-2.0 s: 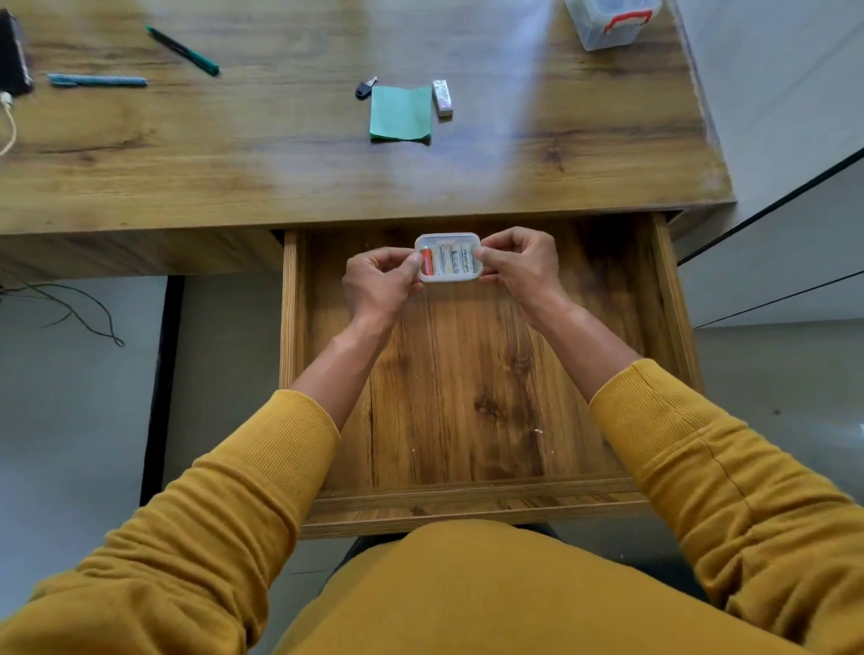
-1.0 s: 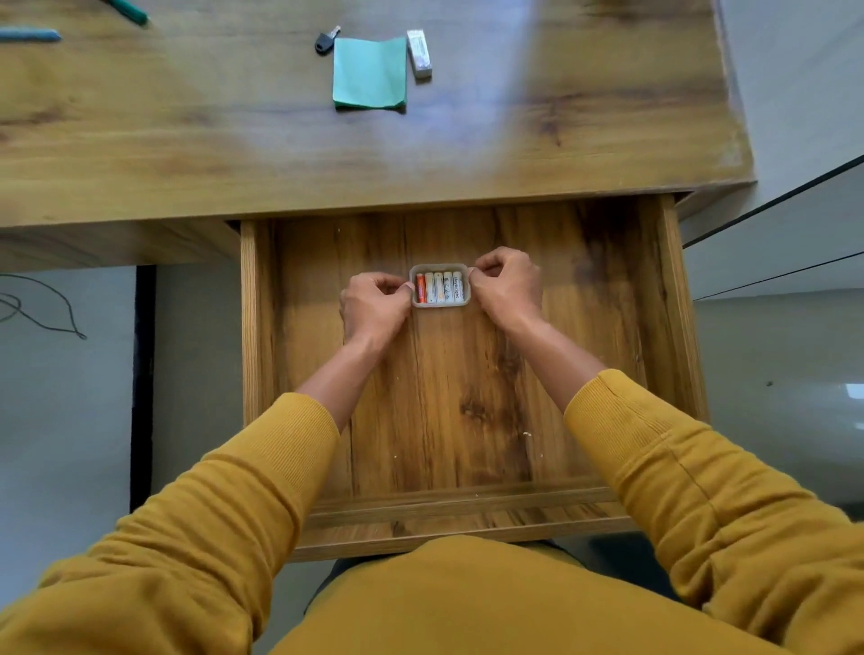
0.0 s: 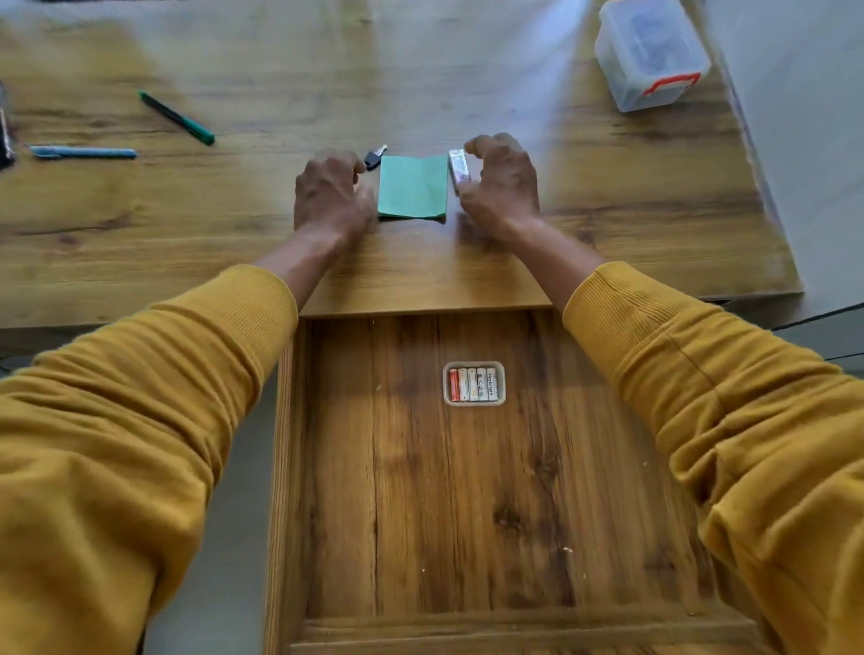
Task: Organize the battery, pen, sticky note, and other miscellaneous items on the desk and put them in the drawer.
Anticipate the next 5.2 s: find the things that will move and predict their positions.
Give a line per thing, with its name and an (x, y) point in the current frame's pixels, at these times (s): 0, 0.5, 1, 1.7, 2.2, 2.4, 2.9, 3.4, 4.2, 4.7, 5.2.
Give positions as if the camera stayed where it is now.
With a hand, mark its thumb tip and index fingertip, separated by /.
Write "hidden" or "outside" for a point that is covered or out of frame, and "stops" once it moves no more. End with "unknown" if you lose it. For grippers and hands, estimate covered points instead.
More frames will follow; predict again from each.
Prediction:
small black-headed key: (374, 158) (373, 155) (363, 190) (436, 446) (433, 459) stops
white and pink eraser: (459, 170) (462, 170) (461, 213) (460, 438) (458, 456) stops
green sticky note pad: (413, 186) (413, 186) (413, 186) (413, 186) (413, 186) (413, 186) (413, 186) (415, 184) (478, 299) (531, 429) (555, 450)
left hand: (363, 178)/(360, 170) (376, 155)/(373, 145) (368, 193)/(361, 190) (433, 447)/(429, 440) (426, 460)/(427, 451) (425, 457)/(425, 449) (394, 287)/(389, 272) (381, 224)/(389, 206) (438, 289)/(427, 272) (504, 407)/(496, 387) (519, 461)/(524, 469)
right hand: (468, 181)/(468, 149) (472, 186)/(453, 146) (457, 228)/(457, 186) (465, 459)/(459, 419) (462, 469)/(451, 435) (461, 470)/(456, 432) (449, 287)/(452, 274) (448, 212)/(449, 209) (520, 322)/(516, 316) (571, 450)/(559, 436) (580, 425)/(576, 420)

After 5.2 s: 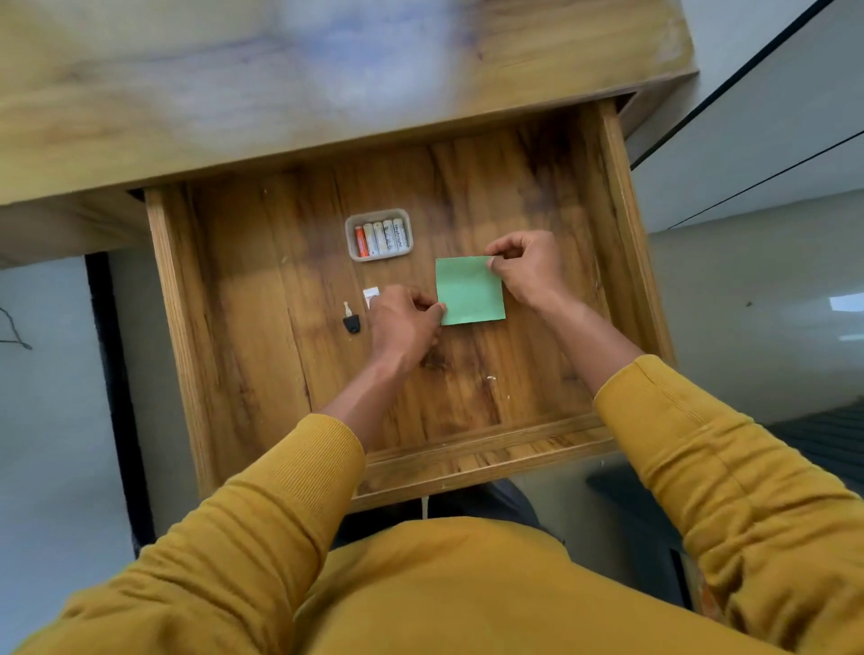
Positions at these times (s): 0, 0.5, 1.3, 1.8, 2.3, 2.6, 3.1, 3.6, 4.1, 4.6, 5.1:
light blue pen: outside outside outside outside outside outside outside (133, 131) (271, 285) (279, 325) (258, 294)
green and black pen: outside outside outside outside outside outside outside (103, 26) (297, 215) (316, 272) (306, 283)
left hand: (436, 305)/(439, 309) (442, 308)/(434, 265) (348, 272)/(334, 225) outside outside outside outside (83, 56)/(77, 39) (250, 244)/(250, 232) (270, 312)/(268, 287) (267, 295)/(278, 299)
right hand: (492, 261)/(488, 256) (485, 301)/(473, 267) (409, 248)/(395, 213) (92, 29)/outside outside outside outside (151, 95)/(150, 74) (329, 208)/(329, 202) (315, 238)/(321, 233) (299, 250)/(303, 242)

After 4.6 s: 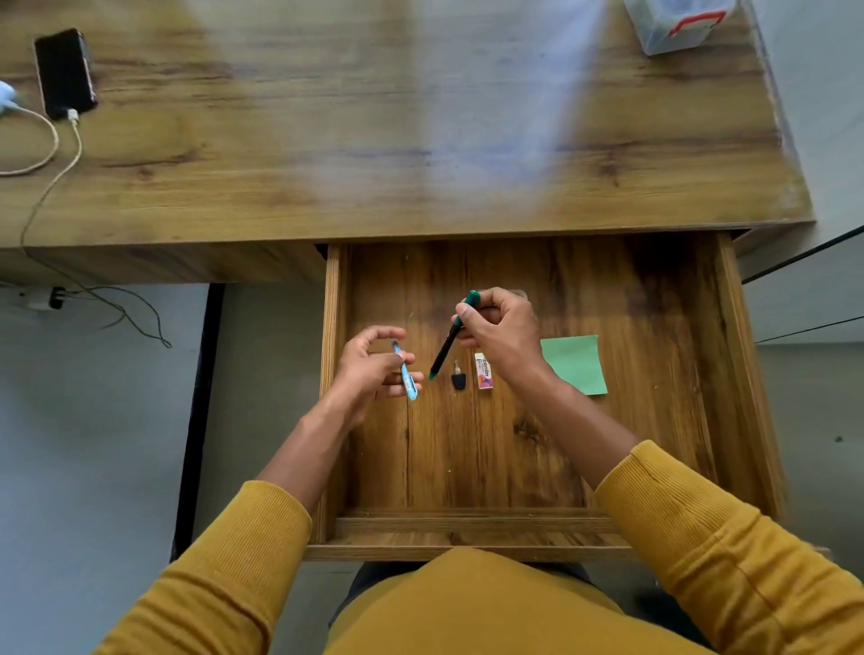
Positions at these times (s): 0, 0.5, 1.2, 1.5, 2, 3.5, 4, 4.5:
light blue pen: (405, 371) (397, 342) (400, 373) (401, 369) (398, 369) (403, 382) stops
green and black pen: (454, 334) (440, 340) (421, 374) (421, 371) (416, 374) (423, 378) stops
wooden desk drawer: (537, 392) (537, 392) (537, 392) (537, 392) (537, 392) (537, 392) (537, 392) (517, 367)
left hand: (404, 359)/(404, 337) (407, 345)/(411, 349) (403, 368)/(395, 363) (404, 368)/(394, 362) (403, 361)/(390, 357) (516, 468)/(511, 447) (549, 572)/(535, 544) (514, 552)/(530, 528)
right hand: (463, 307)/(466, 303) (444, 313)/(447, 307) (410, 353)/(425, 329) (413, 354)/(423, 330) (414, 354)/(424, 336) (521, 444)/(520, 429) (542, 548)/(549, 511) (566, 546)/(557, 533)

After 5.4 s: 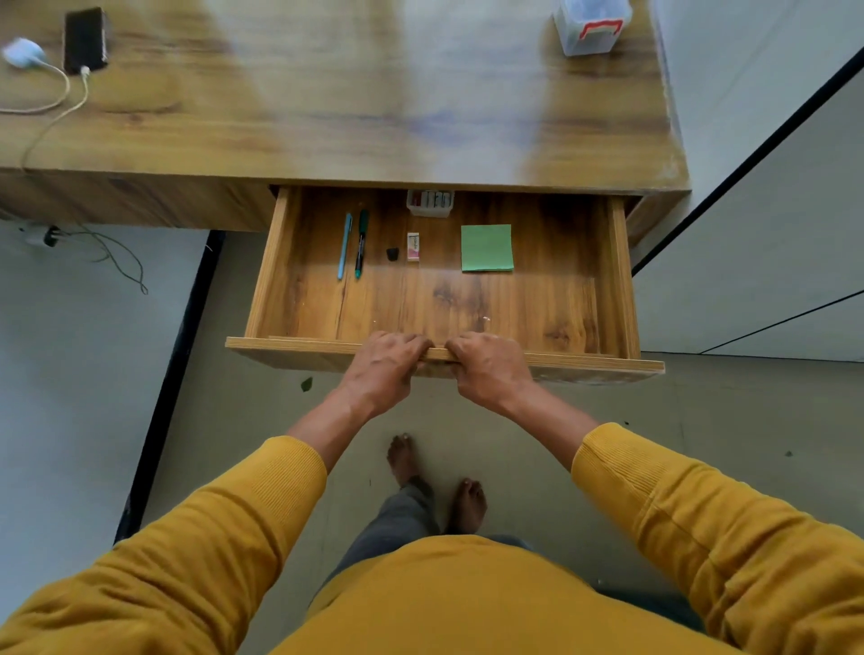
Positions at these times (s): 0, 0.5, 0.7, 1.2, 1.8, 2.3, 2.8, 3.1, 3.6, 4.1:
wooden desk drawer: (445, 277) (443, 255) (444, 250) (444, 236) (445, 229) (447, 219) (445, 211) (447, 205) stops
left hand: (410, 360)/(428, 344) (413, 305)/(429, 293) (422, 292)/(429, 255) (429, 266)/(426, 180) (432, 245)/(423, 158) (427, 225)/(418, 166) (427, 216)/(415, 178) (423, 207)/(415, 184) (417, 198)/(414, 185) (433, 176)/(418, 163)
right hand: (452, 361)/(454, 358) (455, 304)/(454, 301) (459, 294)/(457, 269) (449, 272)/(466, 191) (450, 249)/(462, 165) (463, 232)/(466, 185) (467, 217)/(468, 185) (464, 204)/(469, 183) (475, 191)/(469, 183) (451, 162)/(464, 162)

